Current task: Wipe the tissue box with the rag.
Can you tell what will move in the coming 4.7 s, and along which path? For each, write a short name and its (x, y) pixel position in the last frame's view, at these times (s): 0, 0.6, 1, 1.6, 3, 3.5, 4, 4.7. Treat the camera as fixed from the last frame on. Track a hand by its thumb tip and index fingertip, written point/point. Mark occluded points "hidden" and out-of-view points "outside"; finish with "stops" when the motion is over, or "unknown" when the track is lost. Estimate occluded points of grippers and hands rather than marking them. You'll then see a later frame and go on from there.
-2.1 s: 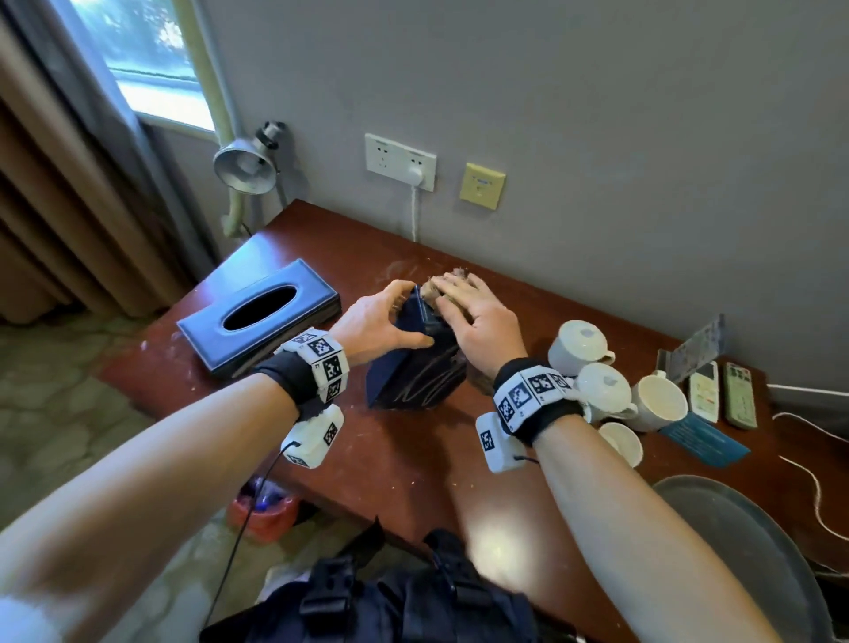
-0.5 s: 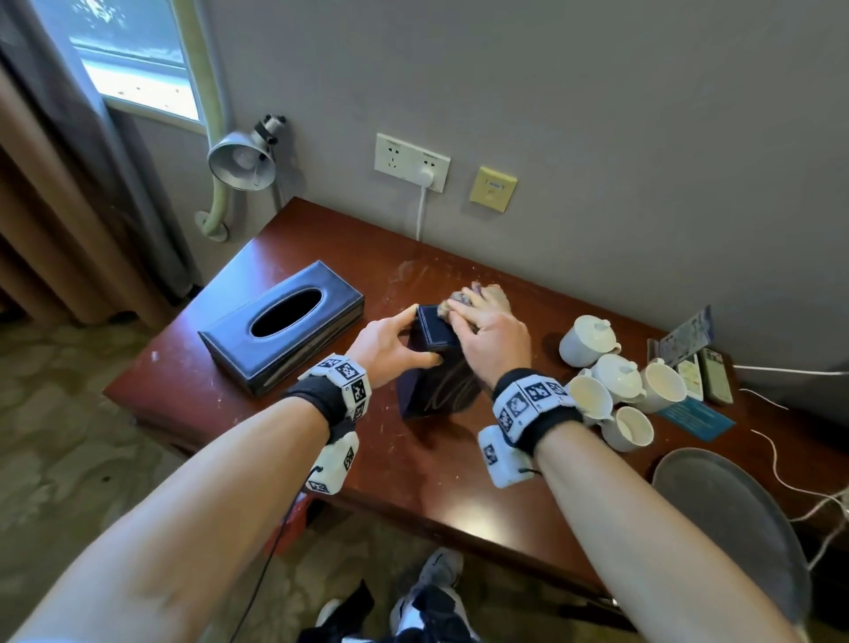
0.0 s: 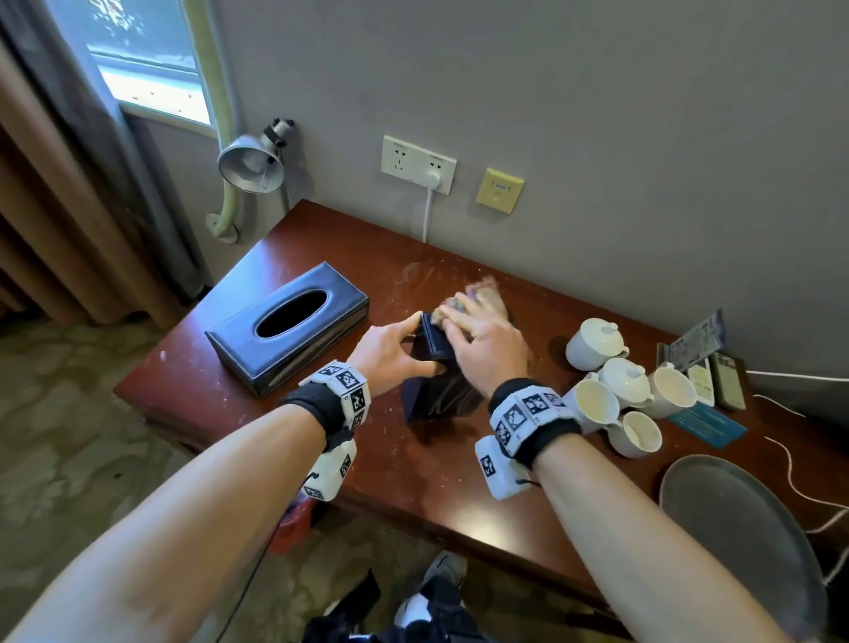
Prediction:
dark leather tissue box: (439, 374) (458, 363) (451, 363) (450, 371) (460, 365) (458, 365) (482, 373) (509, 355)
brownish rag: (478, 298) (508, 365) (493, 364) (485, 321) (510, 366) (493, 392) (529, 423) (566, 380)
left hand: (444, 366)/(430, 314) (454, 360)/(437, 317) (456, 360)/(439, 315) (459, 361)/(441, 316) (454, 367)/(433, 320) (457, 367)/(436, 323) (499, 364)/(483, 308) (505, 360)/(487, 305)
right hand: (449, 321)/(443, 307) (506, 330)/(501, 312) (481, 312)/(475, 299) (474, 341)/(466, 325) (506, 354)/(499, 334) (502, 323)/(497, 311) (559, 363)/(552, 349) (605, 330)/(597, 319)

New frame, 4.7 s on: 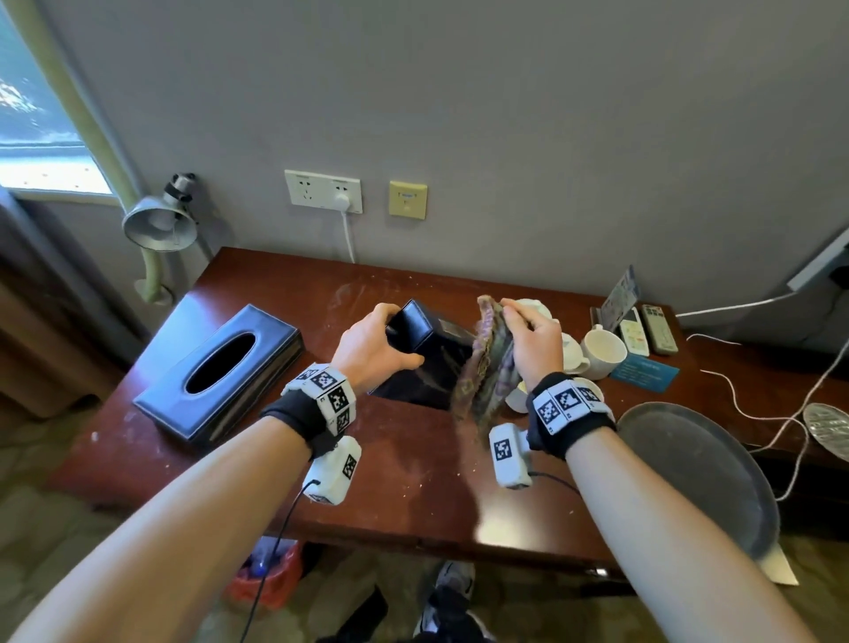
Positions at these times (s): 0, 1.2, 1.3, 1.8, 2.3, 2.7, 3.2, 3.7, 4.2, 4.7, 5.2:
dark leather tissue box: (426, 354) (383, 417) (380, 419) (380, 419) (375, 420) (381, 420) (375, 421) (374, 422) (373, 424) (383, 419) (382, 420)
brownish rag: (486, 365) (355, 408) (404, 402) (364, 411) (437, 414) (355, 415) (374, 410) (371, 401) (436, 379) (384, 424) (374, 424)
left hand: (421, 360)/(396, 312) (329, 456)/(308, 409) (328, 456)/(306, 407) (331, 453)/(315, 412) (331, 456)/(315, 410) (323, 465)/(303, 420) (323, 462)/(301, 426) (323, 461)/(301, 425) (325, 461)/(305, 423) (335, 457)/(324, 413) (330, 461)/(307, 418)
right hand: (508, 310)/(501, 301) (355, 416)/(349, 400) (397, 399)/(391, 382) (364, 414)/(357, 398) (436, 386)/(437, 372) (352, 423)/(343, 404) (369, 420)/(359, 403) (363, 419)/(351, 404) (436, 390)/(429, 373) (397, 419)/(382, 400) (368, 424)/(359, 408)

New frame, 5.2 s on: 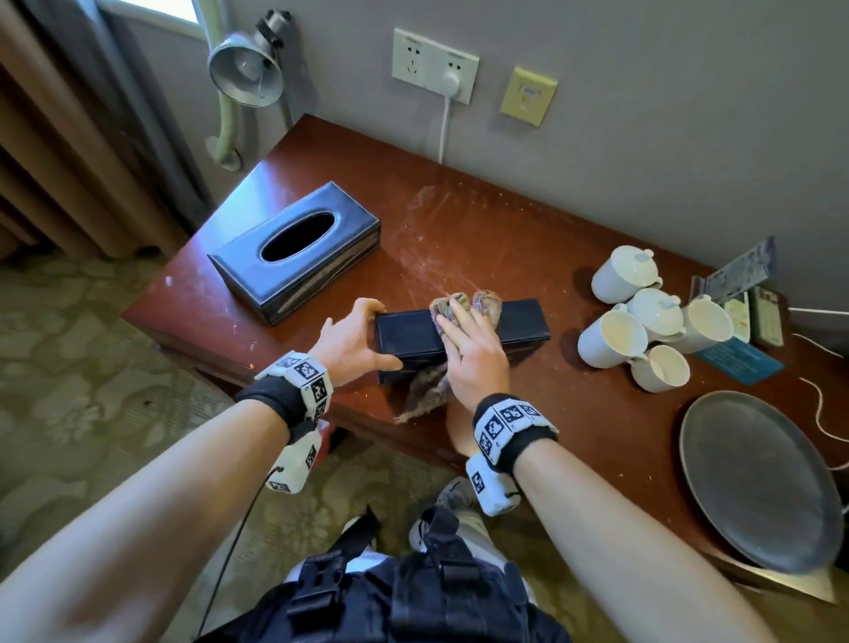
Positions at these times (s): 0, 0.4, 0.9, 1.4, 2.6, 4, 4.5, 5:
brownish rag: (451, 338) (404, 336) (428, 339) (476, 337) (473, 301) (491, 346) (480, 332) (434, 343)
left hand: (400, 362)/(383, 314) (399, 362)/(378, 318) (395, 361)/(376, 314) (405, 361)/(386, 323) (425, 370)/(407, 293) (431, 387)/(426, 305) (429, 386)/(413, 300) (422, 383)/(401, 299)
right hand: (446, 336)/(438, 318) (403, 350)/(387, 330) (430, 354)/(409, 342) (480, 343)/(465, 324) (457, 312)/(461, 290) (489, 336)/(485, 320) (472, 338)/(469, 319) (434, 350)/(428, 331)

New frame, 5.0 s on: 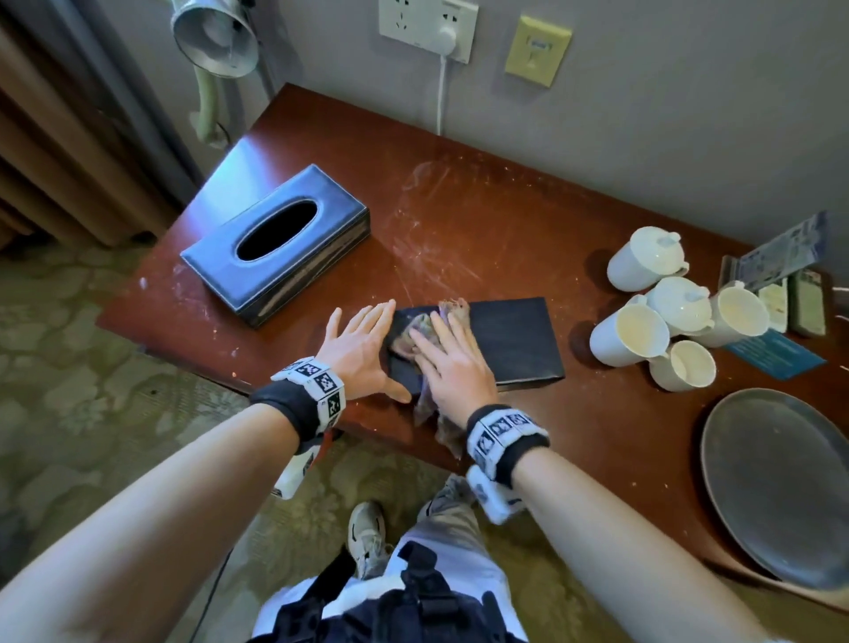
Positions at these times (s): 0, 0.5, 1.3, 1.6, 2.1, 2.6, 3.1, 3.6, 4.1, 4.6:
brownish rag: (428, 347) (431, 346) (423, 341) (444, 343) (434, 360) (492, 351) (522, 340) (425, 362) (435, 352) (473, 354)
left hand: (415, 393)/(391, 299) (413, 394)/(382, 291) (404, 400)/(382, 298) (404, 402)/(380, 299) (393, 405)/(393, 307) (410, 406)/(394, 310) (410, 405)/(393, 311) (391, 412)/(392, 310) (418, 405)/(393, 310) (417, 405)/(394, 312)
right hand: (427, 356)/(422, 333) (430, 343)/(422, 316) (415, 360)/(404, 340) (431, 347)/(423, 320) (418, 370)/(414, 349) (468, 363)/(467, 347) (499, 345)/(499, 332) (412, 389)/(403, 372) (433, 363)/(423, 338) (480, 347)/(478, 308)

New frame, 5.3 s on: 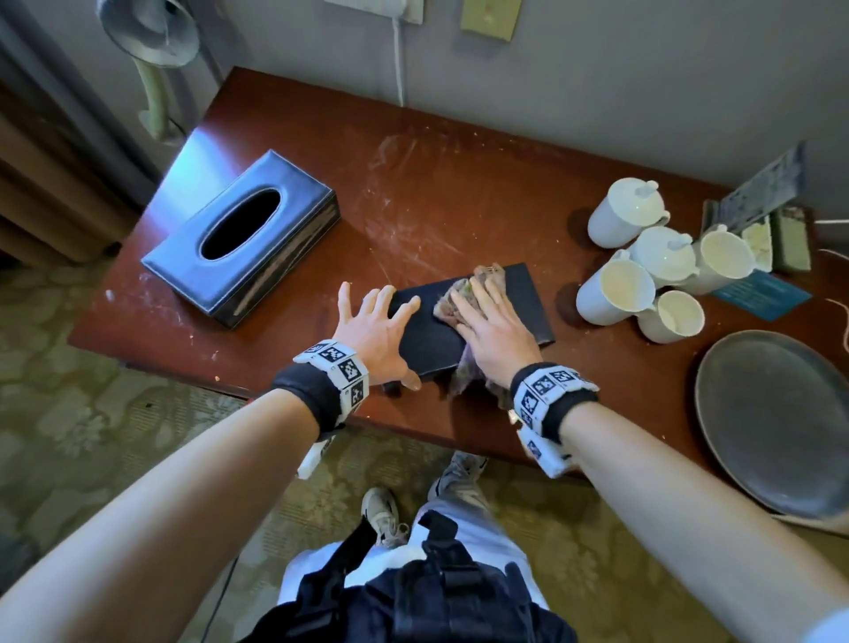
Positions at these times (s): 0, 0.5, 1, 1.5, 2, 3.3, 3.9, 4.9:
dark leather tissue box: (458, 322) (460, 317) (499, 292) (461, 290) (446, 309) (456, 304) (469, 291) (478, 289)
brownish rag: (468, 316) (539, 351) (590, 313) (550, 287) (529, 314) (481, 288) (476, 316) (544, 310)
left hand: (421, 383)/(415, 295) (488, 368)/(475, 277) (521, 336)/(511, 226) (478, 263)/(433, 176) (443, 278)/(427, 193) (465, 292)/(438, 222) (470, 288)/(452, 228) (472, 287)/(454, 227)
right hand: (467, 328)/(459, 296) (552, 319)/(556, 285) (605, 271)/(608, 236) (529, 224)/(519, 202) (507, 248)/(500, 233) (457, 219)/(459, 195) (450, 245)/(442, 222) (534, 222)/(532, 199)

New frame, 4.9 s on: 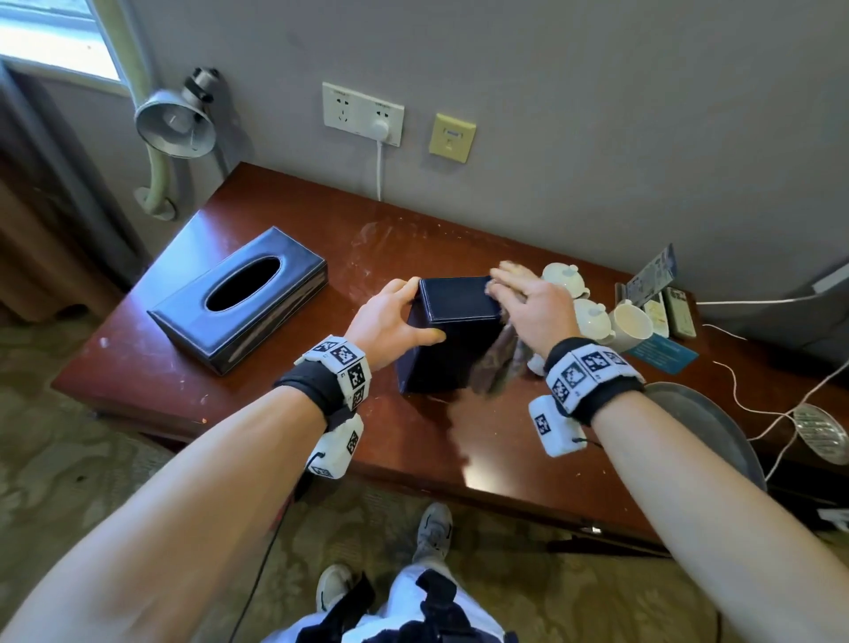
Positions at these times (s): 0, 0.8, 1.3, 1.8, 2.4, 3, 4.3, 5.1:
dark leather tissue box: (450, 334) (457, 338) (456, 338) (456, 336) (458, 337) (452, 336) (451, 333) (453, 355)
brownish rag: (500, 351) (460, 350) (471, 287) (459, 296) (458, 347) (498, 356) (518, 345) (443, 368)
left hand: (446, 331)/(431, 288) (443, 337)/(432, 300) (446, 337)/(433, 295) (443, 338)/(429, 300) (445, 342)/(430, 300) (449, 338)/(431, 293) (435, 361)/(420, 318) (431, 376)/(413, 335)
right hand: (490, 285)/(487, 270) (432, 309)/(424, 298) (443, 307)/(438, 293) (430, 308)/(422, 293) (436, 308)/(428, 305) (499, 282)/(495, 269) (548, 281)/(546, 274) (431, 348)/(430, 327)

